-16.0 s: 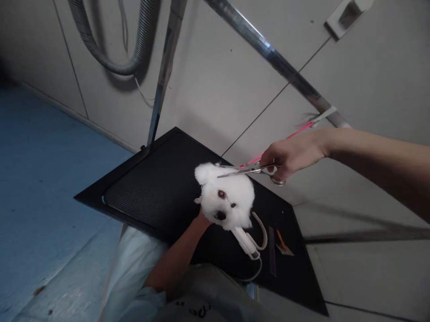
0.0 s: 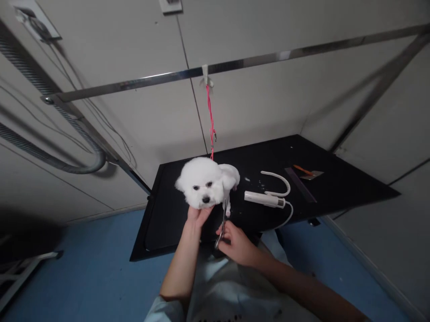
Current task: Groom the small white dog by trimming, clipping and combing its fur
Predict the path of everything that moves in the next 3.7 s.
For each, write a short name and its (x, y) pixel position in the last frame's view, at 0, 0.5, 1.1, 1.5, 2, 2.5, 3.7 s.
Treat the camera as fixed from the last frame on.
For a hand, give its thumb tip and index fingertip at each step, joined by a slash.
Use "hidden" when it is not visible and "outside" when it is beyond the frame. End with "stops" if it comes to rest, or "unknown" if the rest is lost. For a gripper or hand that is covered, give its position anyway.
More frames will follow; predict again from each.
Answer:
small white dog: (207, 183) (207, 183) (209, 180) (208, 180) (206, 181) (214, 182) (218, 185)
silver grooming scissors: (223, 224) (218, 212) (216, 206) (227, 207) (231, 206) hidden hidden
purple metal comb: (301, 184) (301, 184) (301, 184) (301, 184) (301, 184) (297, 178) (248, 213)
left hand: (200, 190)/(205, 184) (196, 190)/(204, 183) (195, 188)/(204, 178) (195, 188)/(201, 178) (193, 189)/(197, 179) (209, 191)/(210, 182) (221, 195)/(218, 188)
right hand: (218, 244)/(219, 234) (215, 223)/(217, 213) (214, 218)/(213, 209) (227, 220)/(226, 214) (239, 220)/(237, 216) (292, 187)/(292, 191) (266, 235)/(257, 226)

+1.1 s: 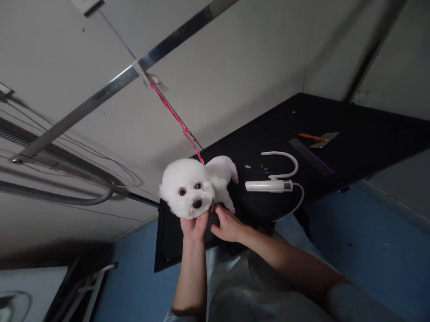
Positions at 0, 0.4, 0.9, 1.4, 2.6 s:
small white dog: (197, 186) (195, 187) (194, 187) (205, 185) (206, 190)
silver grooming scissors: (212, 211) (223, 210) (224, 210) hidden hidden
purple metal comb: (311, 156) (311, 156) (311, 156) (304, 150) (253, 206)
left hand: (184, 199)/(190, 186) (183, 199)/(186, 188) (182, 200)/(185, 188) (202, 196)/(202, 185) (212, 199)/(207, 193)
right hand: (212, 224)/(209, 215) (225, 224)/(222, 218) (237, 223)/(232, 220) (296, 165)/(299, 169) (272, 231)/(261, 222)

